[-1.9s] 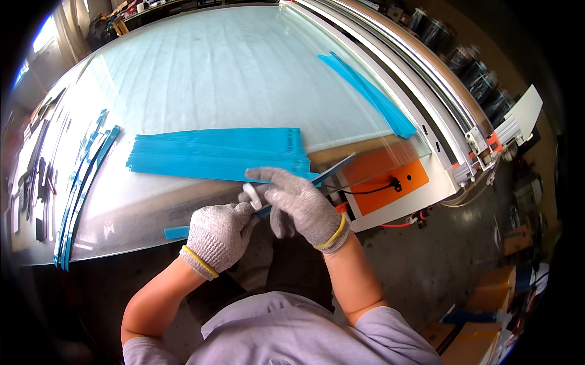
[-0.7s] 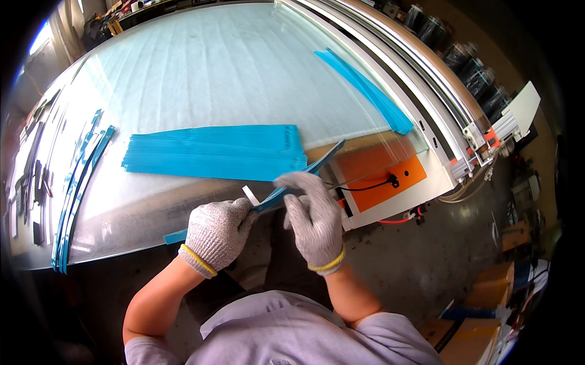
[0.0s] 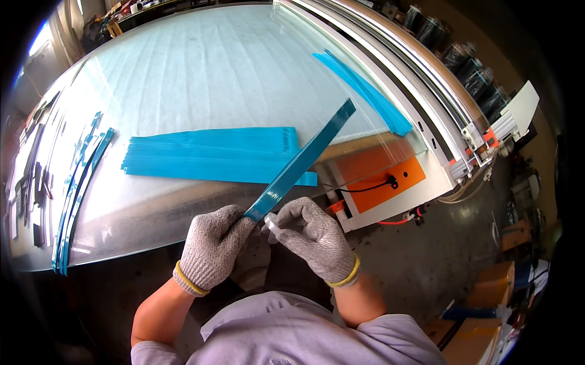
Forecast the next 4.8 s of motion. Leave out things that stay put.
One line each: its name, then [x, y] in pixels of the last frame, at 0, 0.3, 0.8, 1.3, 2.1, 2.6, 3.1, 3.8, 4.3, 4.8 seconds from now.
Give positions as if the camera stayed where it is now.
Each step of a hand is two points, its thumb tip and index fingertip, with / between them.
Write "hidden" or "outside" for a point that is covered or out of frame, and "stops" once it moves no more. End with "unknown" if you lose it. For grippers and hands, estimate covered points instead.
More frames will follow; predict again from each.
bundle of blue strips: [265, 203] [270, 202] [183, 182] [72, 191] [76, 194] stops
small white tape roll: [271, 224] hidden hidden hidden [367, 135] stops
bundle of blue strips: hidden hidden hidden hidden [232, 199] [228, 204] [231, 198] [232, 200] [227, 207] [221, 208]
left hand: [249, 218]/[249, 231] [256, 222]/[251, 215] [179, 218]/[180, 222] [63, 202]/[65, 204] [236, 213]/[241, 199] [234, 216]/[241, 190] [235, 220]/[238, 208] [230, 216]/[239, 190] [228, 217]/[241, 191] [232, 214]/[237, 208]
right hand: [274, 232]/[275, 219] [265, 225]/[262, 217] [351, 165]/[354, 163] [346, 141]/[357, 116] [309, 208]/[309, 213] [288, 222]/[297, 221] [291, 214]/[294, 224] [288, 223]/[298, 224] [291, 229]/[295, 222] [305, 210]/[305, 199]

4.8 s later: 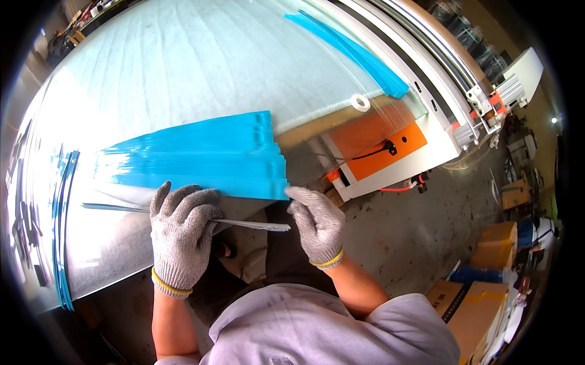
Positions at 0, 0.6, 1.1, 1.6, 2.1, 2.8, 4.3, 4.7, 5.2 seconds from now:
bundle of blue strips: [197, 217] [199, 207] [190, 216] [179, 216] [169, 216] [171, 214] [183, 227] [184, 224] [195, 232]
left hand: [210, 220]/[213, 214] [210, 222]/[211, 214] [210, 222]/[219, 200] [213, 220]/[220, 203] [216, 215]/[216, 204] [173, 233]/[192, 209] [178, 205]/[175, 185] [267, 198]/[259, 190] [248, 223]/[249, 213]
right hand: [295, 201]/[292, 189] [281, 215]/[284, 210] [302, 211]/[300, 169] [319, 157]/[295, 137] [273, 202]/[269, 182] [255, 233]/[246, 207] [283, 205]/[273, 179] [279, 196]/[271, 164] [287, 212]/[290, 195]

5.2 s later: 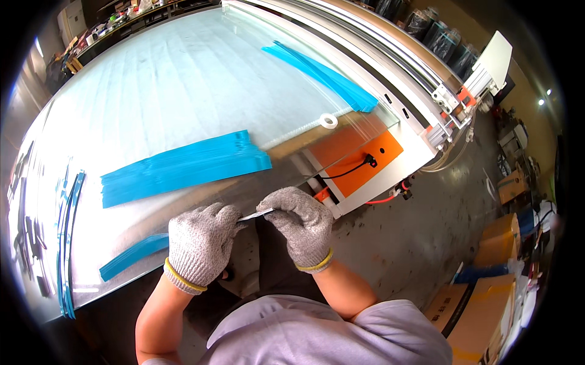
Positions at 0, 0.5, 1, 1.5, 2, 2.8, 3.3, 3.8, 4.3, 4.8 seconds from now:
small white tape roll: [328, 120] [328, 120] [328, 120] [328, 120] [328, 120] [328, 120] [306, 137] [271, 214] [258, 218] hidden
bundle of blue strips: [187, 235] [189, 235] [189, 236] [190, 238] [190, 239] [183, 241] [172, 240] [177, 238] [184, 234] [186, 240]
left hand: [232, 229]/[232, 220] [234, 228]/[232, 219] [233, 228]/[232, 221] [234, 237]/[236, 227] [240, 239]/[237, 230] [228, 238]/[223, 236] [221, 228]/[212, 228] [229, 217]/[221, 222] [237, 213]/[234, 223] [244, 221]/[241, 230]
right hand: [264, 218]/[264, 202] [269, 227]/[276, 193] [268, 231]/[277, 195] [271, 225]/[282, 191] [274, 218]/[275, 211] [309, 158]/[308, 149] [309, 145]/[310, 119] [278, 223]/[271, 188] [264, 234]/[260, 225] [259, 225]/[262, 188]

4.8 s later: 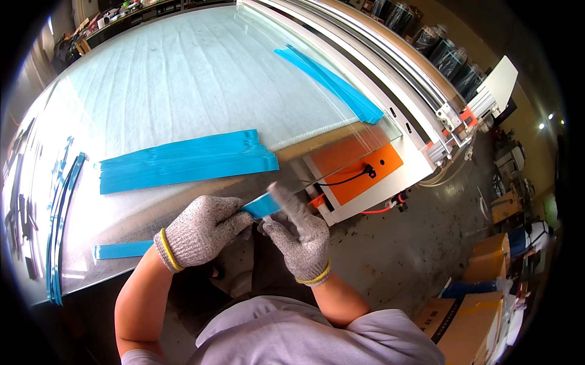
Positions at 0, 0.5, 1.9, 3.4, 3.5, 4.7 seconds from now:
small white tape roll: hidden hidden [265, 241] [275, 227] [279, 225] [355, 176]
bundle of blue strips: [187, 235] [191, 238] [185, 243] [181, 227] [202, 226] [228, 225]
left hand: [249, 219]/[244, 228] [254, 228]/[245, 233] [244, 229]/[234, 240] [229, 227]/[221, 218] [218, 228]/[211, 219] [193, 246]/[191, 235]
right hand: [263, 224]/[270, 188] [263, 222]/[278, 178] [276, 256]/[277, 247] [260, 229]/[271, 205] [270, 228]/[281, 209] [339, 188]/[354, 159]

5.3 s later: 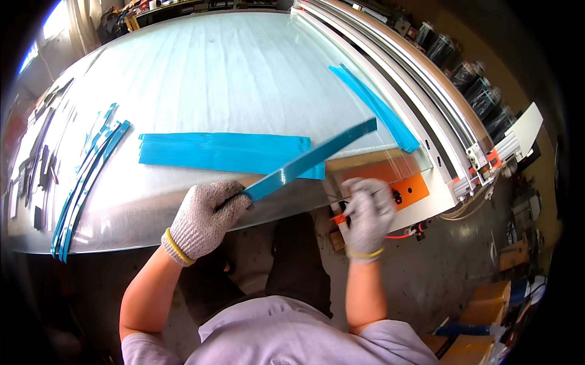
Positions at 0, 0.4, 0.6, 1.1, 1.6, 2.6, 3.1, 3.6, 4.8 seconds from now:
small white tape roll: [335, 186] [283, 179] [264, 177] [279, 193] [286, 182] [282, 197] [290, 204] [292, 220] hidden
bundle of blue strips: [261, 189] [273, 184] [271, 181] [285, 204] [285, 203] [287, 210] [280, 212] [287, 207] [147, 198]
left hand: [246, 198]/[244, 207] [264, 191]/[264, 202] [263, 189]/[259, 198] [277, 211]/[269, 209] [273, 209]/[268, 204] [280, 216]/[275, 210] [278, 218]/[275, 216] [276, 219]/[276, 225] [130, 217]/[134, 222]
right hand: [360, 189]/[357, 185] [276, 191]/[271, 160] [270, 190]/[278, 147] [313, 193]/[318, 170] [312, 173]/[293, 168] [298, 198]/[293, 183] [314, 203]/[299, 193] [290, 225]/[293, 206] [372, 165]/[379, 147]

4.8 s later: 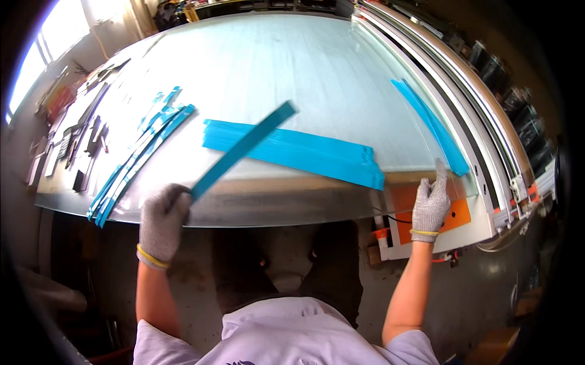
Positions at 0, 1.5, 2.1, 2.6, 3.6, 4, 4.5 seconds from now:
left hand: [187, 196]/[190, 201] [308, 212]/[320, 197] [304, 213]/[315, 197] [303, 213]/[323, 183] [308, 214]/[317, 205] [309, 214]/[317, 207] [309, 213]/[323, 202]
right hand: [425, 183]/[434, 167] [367, 226]/[366, 230] [367, 231]/[372, 233] [365, 232]/[370, 230] [360, 236]/[367, 230] [362, 237]/[367, 229] [365, 213]/[372, 204]

